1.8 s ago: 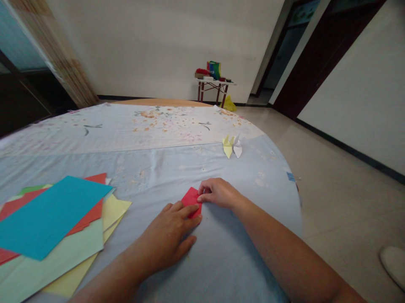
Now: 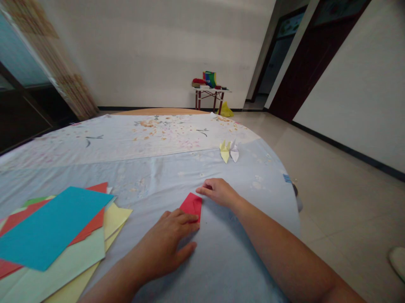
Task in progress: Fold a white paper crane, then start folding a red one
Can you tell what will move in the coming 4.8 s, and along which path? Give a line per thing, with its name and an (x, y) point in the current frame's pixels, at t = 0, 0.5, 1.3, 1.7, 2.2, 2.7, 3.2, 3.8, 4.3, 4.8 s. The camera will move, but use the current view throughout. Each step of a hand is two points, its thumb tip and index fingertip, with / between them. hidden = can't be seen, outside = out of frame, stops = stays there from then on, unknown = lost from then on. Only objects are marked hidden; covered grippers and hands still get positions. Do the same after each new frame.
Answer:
left hand: (194, 244)/(205, 229) (177, 223)/(187, 203) (187, 207)/(189, 211) (184, 203)/(188, 202) (188, 201)/(190, 198) (195, 225)/(195, 208) (194, 229)/(196, 207) (196, 232)/(197, 208) (191, 242)/(201, 215) unknown
right hand: (196, 192)/(204, 195) (191, 204)/(195, 195) (193, 216)/(197, 213) (195, 213)/(199, 213) (195, 207)/(193, 206) (197, 206)/(193, 203) (200, 207)/(197, 200) stops

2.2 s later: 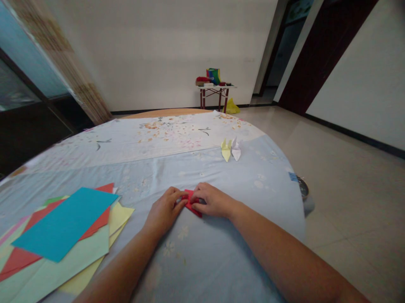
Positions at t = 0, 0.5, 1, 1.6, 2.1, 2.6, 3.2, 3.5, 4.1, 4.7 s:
left hand: (186, 200)/(189, 198) (193, 224)/(194, 208) (192, 228)/(195, 207) (194, 231)/(196, 208) (187, 241)/(198, 215) unknown

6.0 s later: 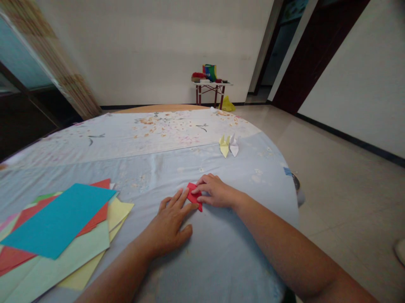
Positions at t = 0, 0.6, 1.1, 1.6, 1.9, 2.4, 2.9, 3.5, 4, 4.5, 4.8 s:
red folded origami paper: (194, 195) (193, 196) (193, 197) (191, 195) (190, 193) (189, 198) (189, 198) (190, 199) (189, 201) (191, 204) (193, 203)
left hand: (185, 228)/(199, 207) (195, 244)/(208, 219) (206, 255)/(211, 220) (186, 202)/(185, 193) (184, 194)/(180, 185) (190, 195)/(189, 193) (190, 194)/(191, 193) (190, 194)/(191, 193) (189, 194)/(188, 191) (189, 196)/(191, 192) (190, 196)/(192, 193)
right hand: (198, 202)/(192, 195) (198, 202)/(192, 195) (198, 203)/(193, 196) (196, 201)/(196, 187) (194, 193)/(197, 186) (192, 193)/(194, 190) (192, 194)/(195, 191) (193, 194)/(194, 190) (192, 195)/(192, 189) (194, 193)/(195, 191) (196, 193)/(196, 191)

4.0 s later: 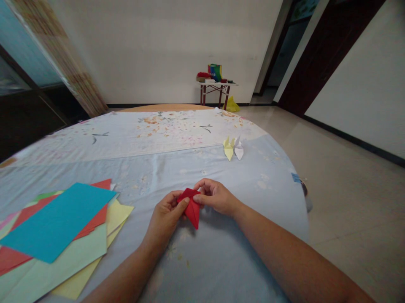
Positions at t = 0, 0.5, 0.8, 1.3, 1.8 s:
right hand: (194, 200)/(194, 193) (196, 199)/(198, 196) (199, 199)/(199, 196) (195, 197)/(198, 200) (195, 197)/(199, 201)

